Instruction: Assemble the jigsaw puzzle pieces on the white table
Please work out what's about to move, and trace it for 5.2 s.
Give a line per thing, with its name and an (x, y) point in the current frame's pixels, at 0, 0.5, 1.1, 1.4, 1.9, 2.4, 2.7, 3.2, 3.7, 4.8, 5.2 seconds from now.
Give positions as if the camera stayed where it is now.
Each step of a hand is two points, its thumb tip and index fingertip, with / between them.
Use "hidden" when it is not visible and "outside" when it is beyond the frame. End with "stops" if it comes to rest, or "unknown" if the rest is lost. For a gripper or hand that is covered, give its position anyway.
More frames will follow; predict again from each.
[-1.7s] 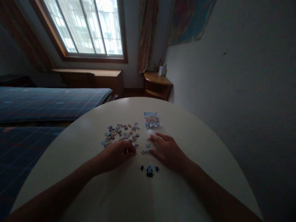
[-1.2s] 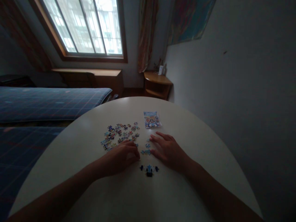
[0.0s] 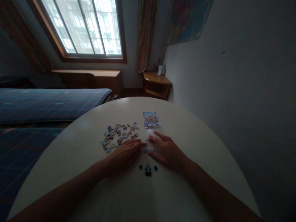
left hand: (139, 151)/(146, 147) (139, 152)/(146, 148) (140, 151)/(148, 147) (137, 149)/(143, 149) (138, 145)/(137, 148) (140, 150)/(146, 148) (140, 147)/(147, 141) stops
right hand: (149, 153)/(148, 138) (149, 155)/(147, 138) (148, 156)/(146, 139) (149, 155)/(147, 139) (149, 156)/(147, 139) (151, 145)/(148, 143) (147, 146)/(149, 145) (149, 144)/(149, 144) (149, 144)/(150, 144) (141, 154)/(146, 146) (151, 147)/(150, 141)

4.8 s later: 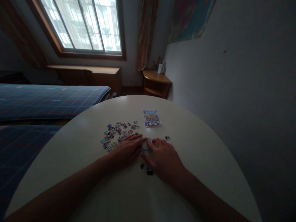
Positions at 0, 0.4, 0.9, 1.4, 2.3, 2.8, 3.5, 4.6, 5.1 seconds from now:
light blue puzzle piece: hidden hidden hidden hidden hidden hidden hidden (144, 148) (157, 134)
left hand: (141, 146)/(148, 139) (140, 145)/(146, 140) (140, 145)/(146, 140) (139, 145)/(145, 142) (140, 146)/(147, 141) (141, 146)/(147, 141) (139, 143)/(140, 146) (144, 146)/(143, 143) (121, 134)/(122, 135)
right hand: (143, 153)/(147, 145) (152, 146)/(151, 140) (151, 151)/(149, 141) (151, 151)/(150, 140) (151, 151)/(150, 142) (152, 152)/(150, 142) (152, 152)/(150, 142) (147, 149)/(145, 146) (158, 135)/(157, 133)

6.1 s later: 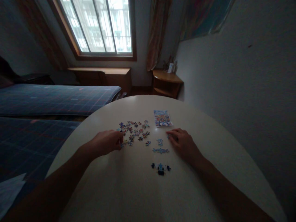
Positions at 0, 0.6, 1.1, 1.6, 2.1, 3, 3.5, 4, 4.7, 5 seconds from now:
light blue puzzle piece: hidden hidden hidden hidden (127, 144) (156, 142) (165, 142) stops
left hand: (118, 147)/(120, 145) (128, 147)/(126, 142) (128, 146)/(128, 141) (129, 148)/(130, 143) (130, 149)/(130, 145) (152, 143)/(153, 142) (157, 160)/(162, 146) (157, 161)/(162, 146) (157, 160)/(162, 145) (156, 158)/(160, 145)
right hand: (170, 136)/(166, 133) (170, 137)/(166, 133) (169, 137)/(166, 133) (169, 137)/(166, 133) (169, 138)/(166, 132) (160, 144)/(157, 143) (170, 140)/(165, 138) (169, 140)/(163, 137) (167, 143)/(166, 143) (168, 143)/(167, 142)

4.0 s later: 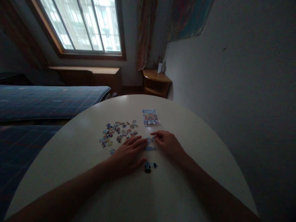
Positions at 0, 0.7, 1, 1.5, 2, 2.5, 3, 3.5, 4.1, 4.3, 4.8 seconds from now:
pale blue puzzle piece: (112, 151) (112, 151) (112, 151) hidden hidden hidden (136, 151) (156, 130) (154, 131) stops
pale blue puzzle piece: hidden hidden hidden hidden hidden hidden hidden hidden hidden (101, 136) (134, 145)
left hand: (144, 159)/(149, 144) (144, 159)/(149, 144) (143, 156)/(147, 143) (114, 150)/(114, 147) (108, 154)/(112, 151) (118, 158)/(120, 160) (133, 155)/(132, 151) (101, 141)/(100, 141) (101, 142)/(101, 141) (102, 140)/(102, 141) (137, 150)/(133, 147)
right hand: (156, 138)/(150, 135) (154, 141)/(154, 141) (155, 141)/(154, 140) (158, 138)/(155, 134) (160, 137)/(158, 135) (145, 148)/(143, 145) (140, 150)/(139, 151) (159, 130)/(158, 129) (157, 132)/(155, 131) (156, 131)/(154, 131) (137, 151)/(134, 148)

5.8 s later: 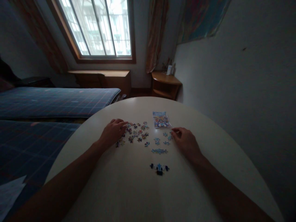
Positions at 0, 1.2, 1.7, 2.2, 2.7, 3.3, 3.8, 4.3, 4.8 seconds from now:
turquoise puzzle piece: hidden (128, 127) (143, 133) (153, 143) (154, 142) (154, 145) (154, 145) (154, 143) (157, 145)
left hand: (126, 126)/(128, 124) (128, 126)/(128, 124) (143, 133)/(142, 134) (152, 143)/(150, 143) (153, 145)/(153, 143) (151, 143)/(151, 147) (151, 143)/(150, 150) (151, 144)/(152, 143) (153, 146)/(155, 144)
right hand: (173, 132)/(172, 131) (171, 133)/(171, 131) (159, 142)/(156, 137) (156, 145)/(152, 140) (156, 144)/(155, 142) (152, 148)/(155, 143) (154, 149)/(154, 143) (154, 146)/(154, 141) (157, 149)/(156, 143)

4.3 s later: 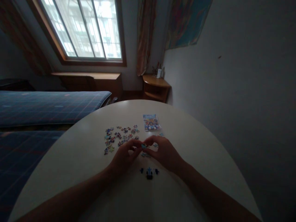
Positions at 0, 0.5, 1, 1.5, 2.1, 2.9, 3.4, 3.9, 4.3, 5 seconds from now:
right hand: (144, 149)/(144, 145) (146, 152)/(145, 147) (146, 154)/(148, 148) (147, 151)/(145, 147) (146, 155)/(146, 149) stops

